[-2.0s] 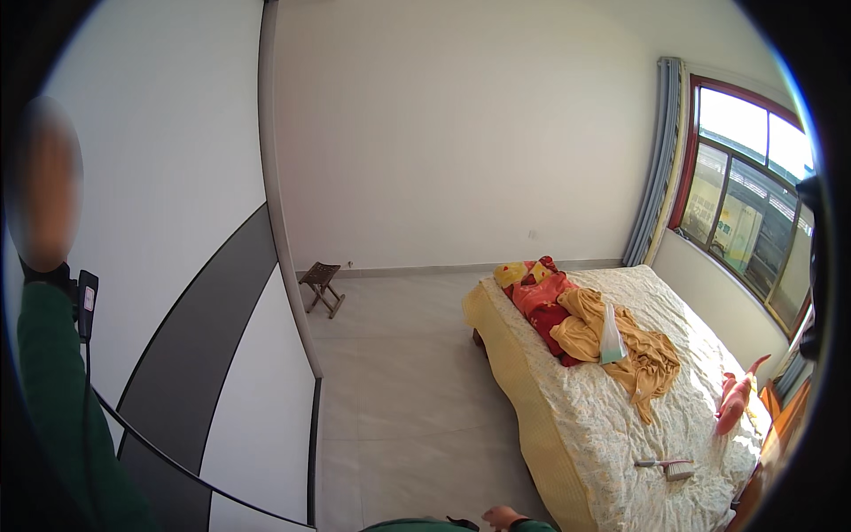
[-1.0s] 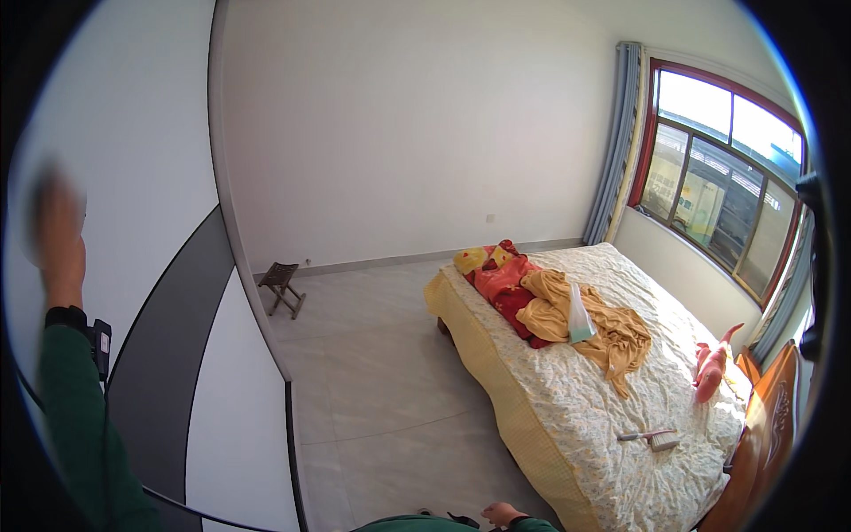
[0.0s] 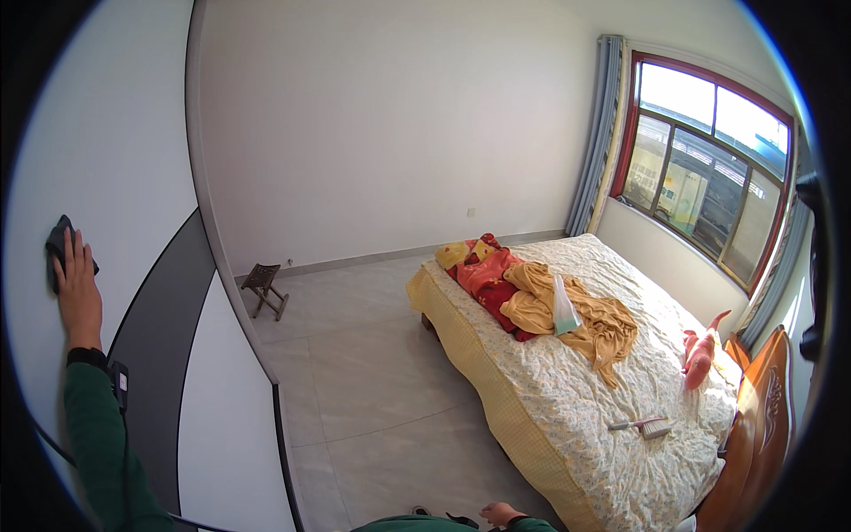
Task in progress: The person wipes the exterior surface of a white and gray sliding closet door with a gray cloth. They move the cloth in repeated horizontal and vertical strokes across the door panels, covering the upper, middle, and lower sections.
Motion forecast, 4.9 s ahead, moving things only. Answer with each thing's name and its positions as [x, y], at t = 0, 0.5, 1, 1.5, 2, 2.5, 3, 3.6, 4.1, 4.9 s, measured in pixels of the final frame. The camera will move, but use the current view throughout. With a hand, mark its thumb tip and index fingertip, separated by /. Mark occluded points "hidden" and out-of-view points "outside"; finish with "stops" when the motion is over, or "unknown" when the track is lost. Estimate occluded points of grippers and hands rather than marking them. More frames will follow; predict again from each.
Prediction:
gray cleaning cloth: [64, 249] [70, 240] [82, 219] [68, 223] hidden hidden [21, 298] hidden hidden hidden
left hand: [84, 273]/[82, 241] [89, 262]/[89, 231] [100, 233]/[96, 208] [75, 258]/[78, 228] unknown
right hand: [476, 526]/[476, 513] [482, 519]/[486, 518] outside/[477, 527] [468, 512]/[464, 505] [443, 497]/[439, 487] [428, 496]/[415, 480] [443, 493]/[434, 478] [424, 473]/[421, 463] [453, 490]/[441, 478] [444, 495]/[437, 489]

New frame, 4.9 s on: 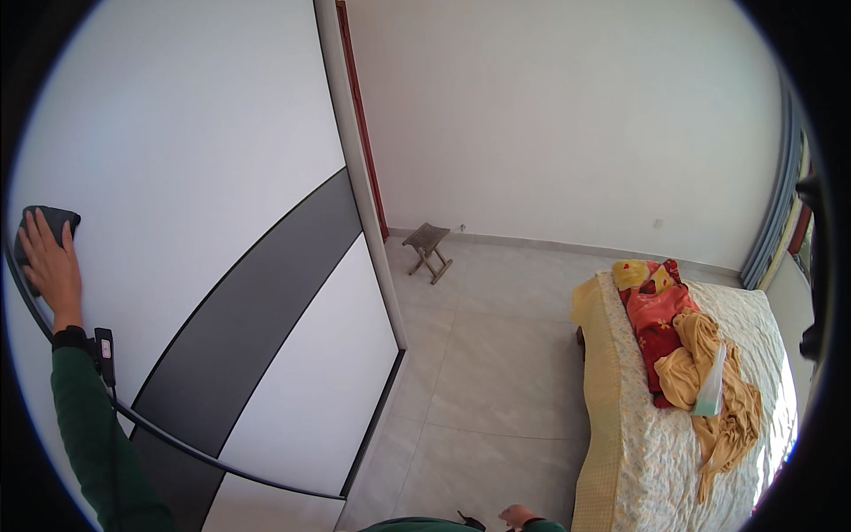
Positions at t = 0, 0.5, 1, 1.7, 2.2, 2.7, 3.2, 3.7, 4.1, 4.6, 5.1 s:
gray cleaning cloth: [47, 227] [47, 219] [122, 117] [245, 147] [241, 196] [118, 340] [146, 321] [221, 255] [320, 267] [359, 338] [291, 229]
left hand: [56, 228]/[37, 211] [55, 212]/[37, 199] [122, 118]/[113, 93] [269, 167]/[265, 140] [260, 218]/[259, 190] [128, 347]/[106, 326] [158, 324]/[137, 303] [245, 274]/[235, 244] [320, 266]/[316, 260] [381, 358]/[371, 337] [324, 396]/[303, 376]
right hand: [495, 525]/[494, 516] [500, 506]/[499, 504] [484, 456]/[490, 460] [507, 432]/[508, 430] [499, 441]/[497, 428] [481, 415]/[481, 414] [471, 405]/[476, 408] [509, 435]/[510, 433] [454, 337]/[453, 339] [367, 328]/[353, 337] [294, 233]/[295, 209]

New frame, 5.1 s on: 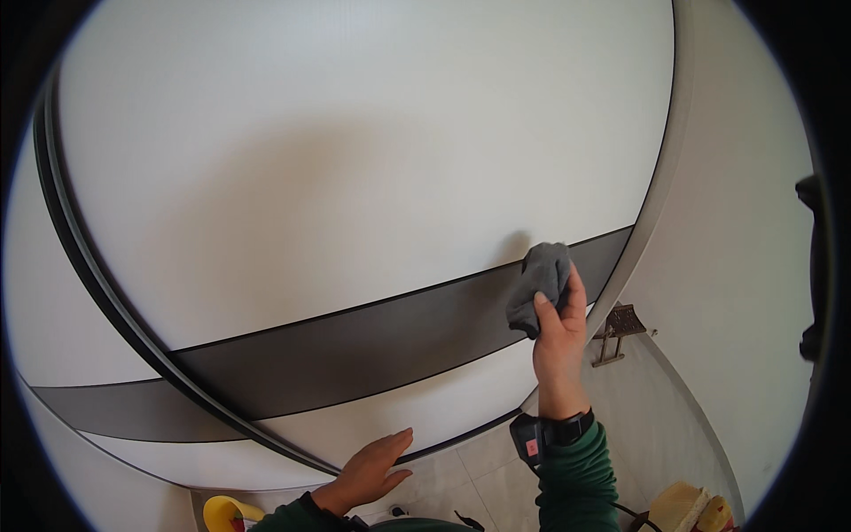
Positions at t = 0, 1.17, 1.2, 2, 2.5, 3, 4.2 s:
gray cleaning cloth: [540, 286] [372, 294] [358, 308] [428, 300] [641, 218] [433, 259] [650, 113]
left hand: [411, 472]/[410, 438] [408, 463]/[410, 448] [412, 463]/[415, 447] [423, 453]/[425, 441] [411, 457]/[410, 446] [429, 462]/[428, 449] [408, 465]/[404, 453]
right hand: [541, 298]/[562, 260] [409, 319]/[390, 294] [369, 343]/[343, 323] [436, 330]/[415, 319] [635, 221]/[647, 207] [446, 296]/[427, 282] [643, 129]/[651, 108]

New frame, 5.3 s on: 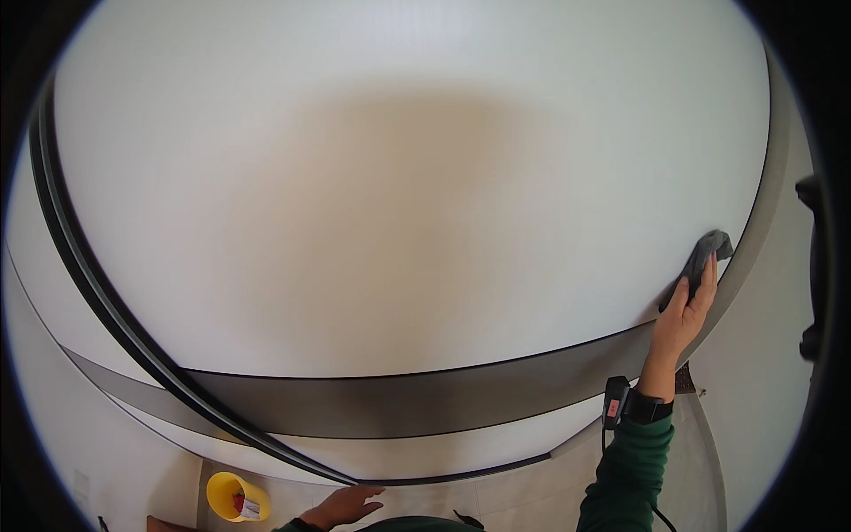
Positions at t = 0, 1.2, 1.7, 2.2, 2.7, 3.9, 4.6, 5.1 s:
gray cleaning cloth: [699, 266] [612, 364] [625, 345] [668, 351] [662, 325] [589, 356] [472, 385] [470, 393]
left hand: [381, 506]/[379, 489] [284, 444]/[245, 416] [289, 440]/[245, 416] [293, 441]/[249, 417] stops
right hand: [690, 279]/[710, 253] [598, 376]/[628, 355] [610, 370]/[624, 344] [665, 355]/[681, 341] [645, 352]/[672, 318] [571, 386]/[573, 359] [462, 414]/[447, 401] [451, 424]/[440, 407]

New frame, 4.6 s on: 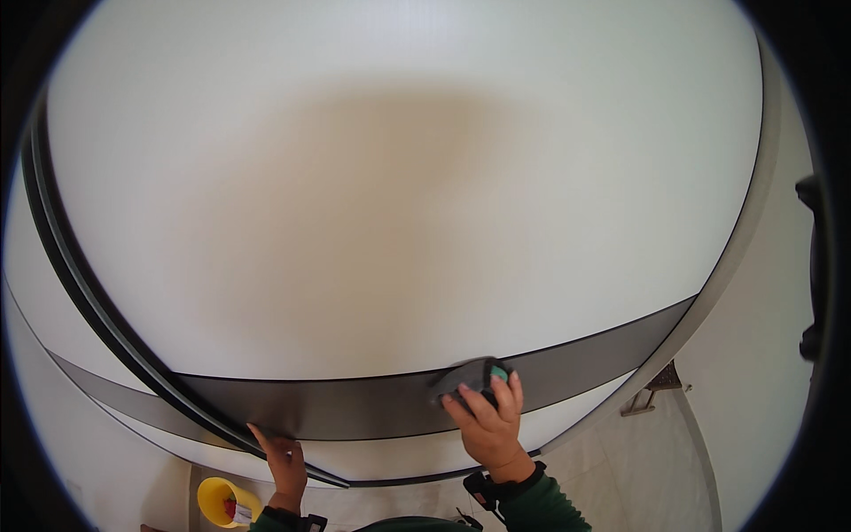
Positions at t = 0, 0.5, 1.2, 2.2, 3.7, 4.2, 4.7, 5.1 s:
gray cleaning cloth: [472, 382] [470, 389] [594, 375] [521, 412] [434, 383] [304, 385] [207, 352] [272, 433]
right hand: [463, 410]/[448, 398] [452, 421]/[441, 405] [578, 385]/[604, 365] [496, 431]/[524, 406] [426, 408]/[414, 395] [294, 408]/[285, 393] [213, 397]/[206, 382] [275, 452]/[266, 442]

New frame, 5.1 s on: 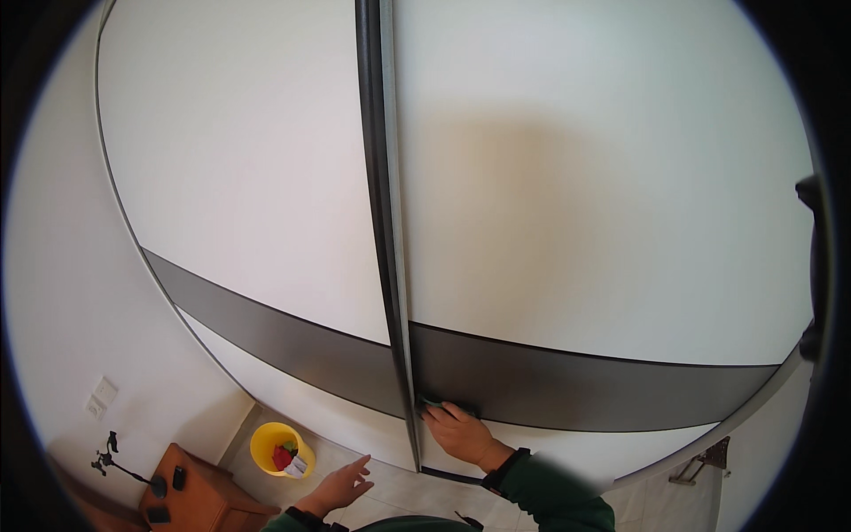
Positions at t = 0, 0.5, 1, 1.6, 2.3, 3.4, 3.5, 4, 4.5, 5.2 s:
gray cleaning cloth: [439, 407] [471, 372] [548, 332] [566, 365] [608, 373] [612, 380] [530, 385] [646, 414] [598, 417] [486, 440]
left hand: [372, 486]/[368, 458] [379, 492]/[376, 464] [387, 495]/[386, 467] [398, 499]/[399, 472] [407, 503]/[409, 475] [403, 495]/[405, 468] [412, 493]/[415, 466] [394, 496]/[396, 470] [422, 493]/[427, 467] [417, 496]/[422, 470]
right hand: [435, 428]/[426, 415] [465, 399]/[458, 390] [541, 370]/[535, 354] [561, 397]/[555, 385] [600, 401]/[598, 390] [590, 401]/[600, 379] [530, 410]/[523, 393] [643, 421]/[666, 409] [584, 433]/[591, 416] [491, 447]/[496, 425]

